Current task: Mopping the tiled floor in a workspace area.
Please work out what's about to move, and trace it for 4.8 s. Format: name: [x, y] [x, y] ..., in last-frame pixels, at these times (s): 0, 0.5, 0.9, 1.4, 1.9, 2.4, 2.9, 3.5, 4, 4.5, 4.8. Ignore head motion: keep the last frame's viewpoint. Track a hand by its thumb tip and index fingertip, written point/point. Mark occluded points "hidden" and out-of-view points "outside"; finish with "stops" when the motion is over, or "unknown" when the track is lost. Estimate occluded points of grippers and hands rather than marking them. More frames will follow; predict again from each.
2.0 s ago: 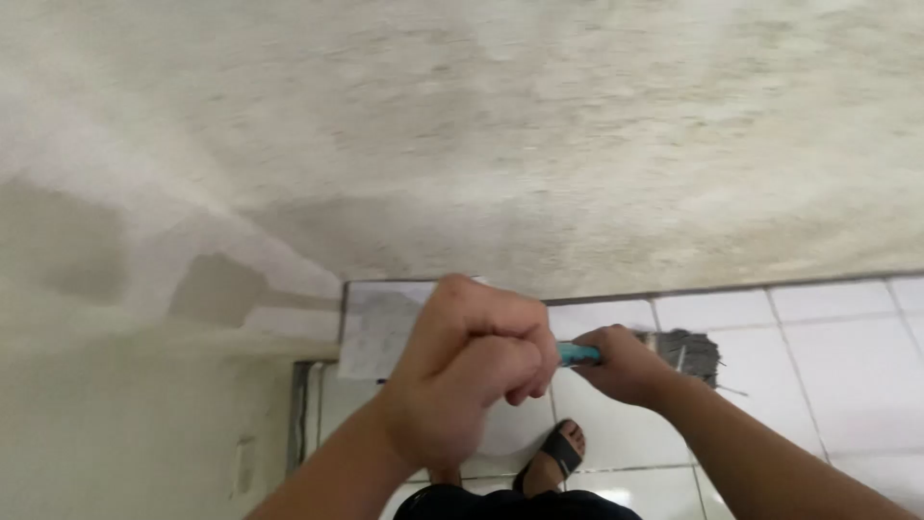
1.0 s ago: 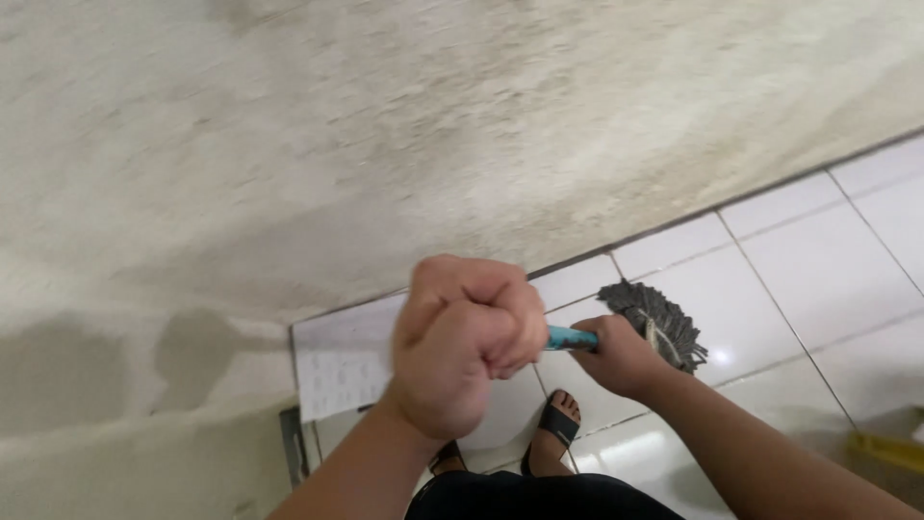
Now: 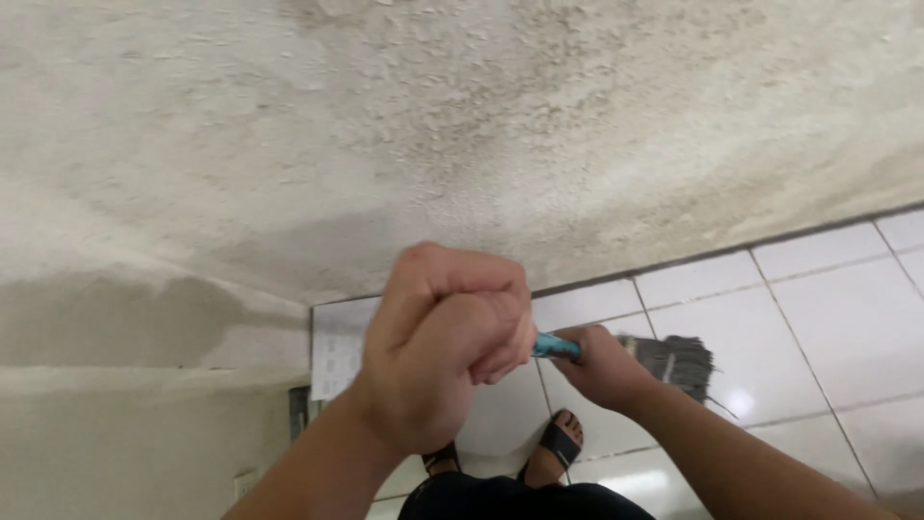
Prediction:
mop with teal handle and gray string head: [563, 348] [440, 384] [614, 404] [709, 451] [740, 438] [687, 445] [593, 456] [593, 495] [534, 500] outside outside
left hand: [499, 305]/[472, 362] [249, 415]/[246, 434] [563, 399]/[548, 422] [768, 442]/[713, 447] outside [902, 457]/[886, 479] outside/[610, 490] outside outside outside outside/[523, 515]
right hand: [554, 361]/[558, 364] [453, 383]/[466, 386] [594, 404]/[592, 400] [651, 452]/[657, 441] [629, 418]/[622, 411] [575, 402]/[588, 400] [522, 410]/[533, 417] [541, 437]/[571, 442] [494, 450]/[526, 439] outside/[555, 490] outside

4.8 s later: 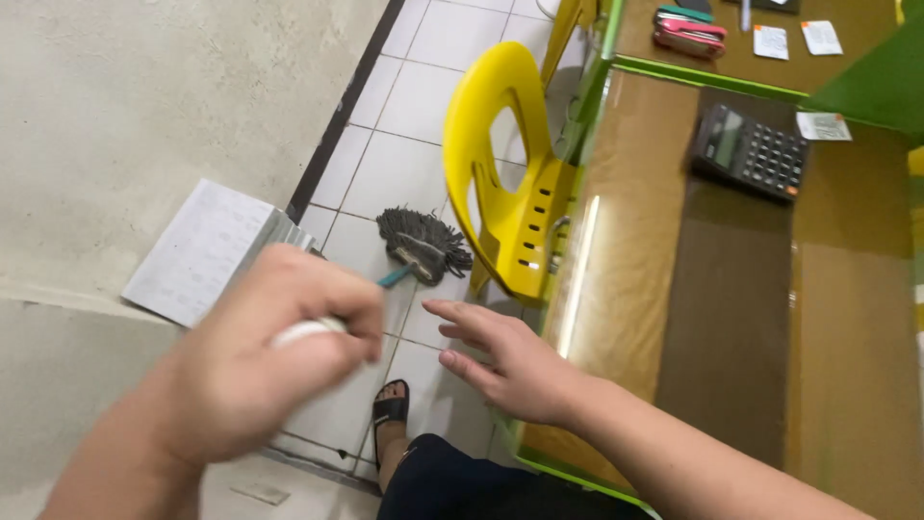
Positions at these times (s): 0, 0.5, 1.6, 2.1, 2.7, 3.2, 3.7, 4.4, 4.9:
mop with teal handle and gray string head: [387, 282] [231, 322] [328, 404] outside outside outside outside outside outside
left hand: [347, 360]/[333, 358] [63, 410]/[98, 359] [297, 489]/[314, 507] outside outside outside outside outside outside
right hand: [443, 357]/[424, 302] [505, 375]/[480, 322] [583, 468]/[547, 432] outside outside outside outside outside outside

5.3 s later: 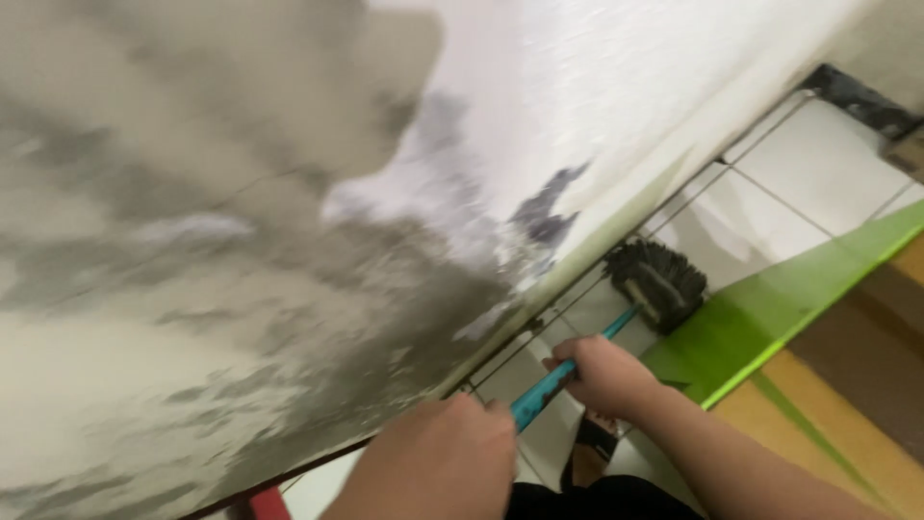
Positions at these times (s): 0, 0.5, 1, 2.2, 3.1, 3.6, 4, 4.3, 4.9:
mop with teal handle and gray string head: [556, 378] [656, 263] [583, 322] [527, 442] [611, 309] [377, 509] outside outside [536, 516]
left hand: [497, 467]/[470, 464] [614, 339]/[605, 315] [535, 383]/[533, 365] [440, 492]/outside [594, 311]/[593, 357] outside outside outside outside
right hand: [560, 379]/[556, 374] [632, 328]/[622, 289] [584, 335]/[581, 309] [530, 427]/[525, 419] [604, 329]/[598, 291] [434, 472]/[436, 461] outside outside [531, 481]/[529, 456]

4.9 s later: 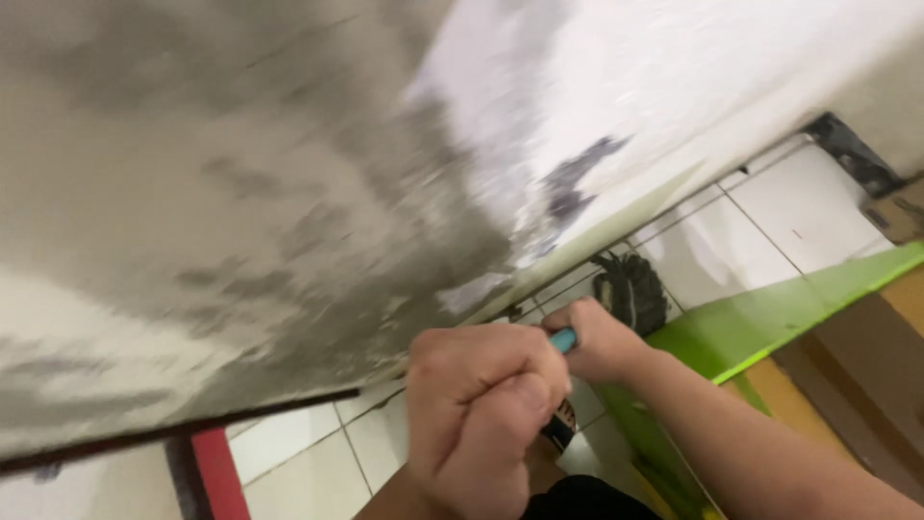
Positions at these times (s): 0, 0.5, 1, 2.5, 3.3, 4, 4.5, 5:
mop with teal handle and gray string head: [564, 339] [690, 266] [648, 312] outside outside outside outside outside
left hand: [528, 392]/[534, 404] [728, 296]/[713, 318] [634, 344]/[626, 365] outside outside outside outside unknown
right hand: [546, 359]/[544, 343] [662, 291]/[659, 275] [638, 323]/[638, 290] outside outside outside outside outside

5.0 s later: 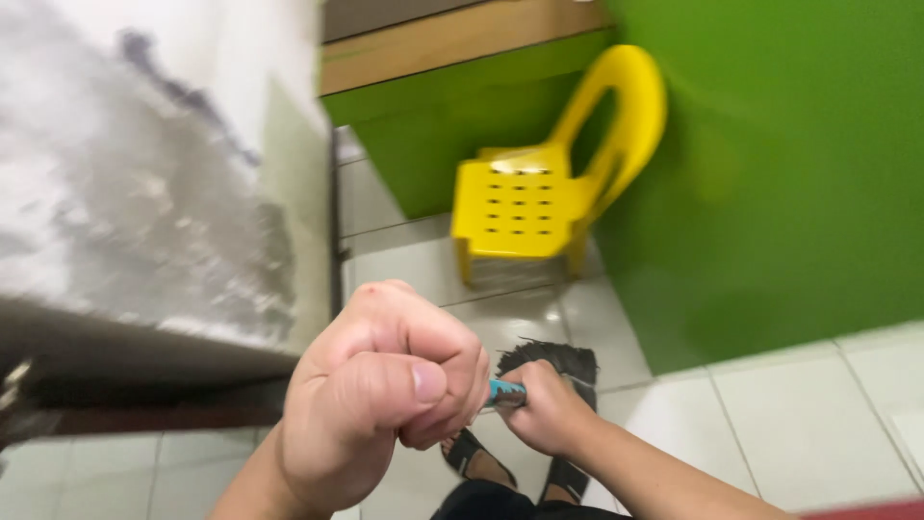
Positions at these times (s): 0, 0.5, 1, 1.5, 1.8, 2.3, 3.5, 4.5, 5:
mop with teal handle and gray string head: [511, 393] [652, 495] [610, 492] [556, 435] [655, 450] outside hidden outside outside
left hand: [436, 396]/[399, 430] outside outside/[534, 495] [479, 459]/[453, 435] [587, 468]/[567, 449] outside outside outside outside
right hand: [503, 400]/[509, 408] [611, 473]/[621, 473] [596, 462]/[614, 491] [558, 428]/[567, 437] [632, 427]/[644, 452] [877, 506]/[901, 518] outside outside outside

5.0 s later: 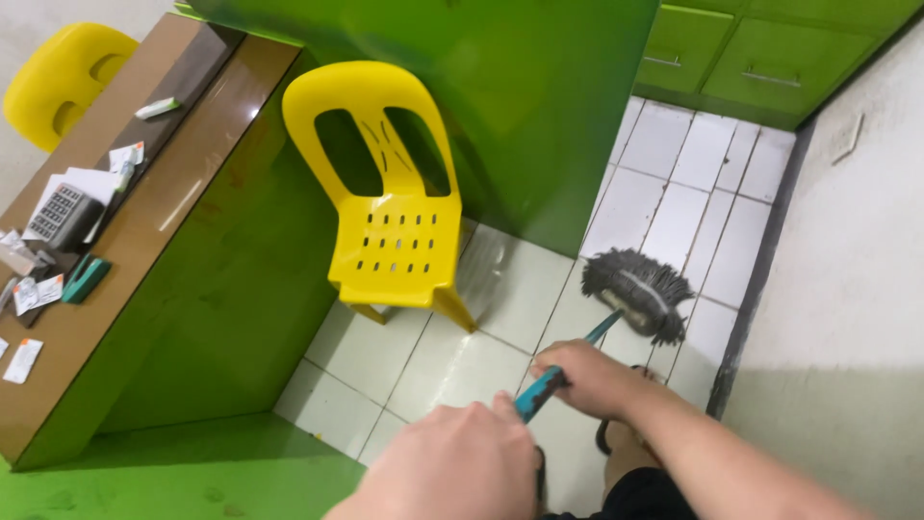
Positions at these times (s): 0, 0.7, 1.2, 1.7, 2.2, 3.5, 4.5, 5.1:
mop with teal handle and gray string head: [546, 384] [724, 217] [715, 179] [652, 238] [597, 235] [547, 238] [457, 108] [625, 114]
left hand: [496, 448]/[485, 417] [774, 285]/[747, 263] [758, 211]/[743, 208] [690, 285]/[667, 277] [593, 302]/[588, 297] [616, 236]/[613, 269] [538, 64]/[533, 74] outside/[725, 23]
right hand: [535, 379]/[554, 384] [694, 234]/[701, 234] [689, 192]/[692, 196] [631, 273]/[633, 269] [579, 320]/[570, 315] [542, 265]/[549, 251] [464, 151]/[449, 154] [634, 175]/[626, 188]

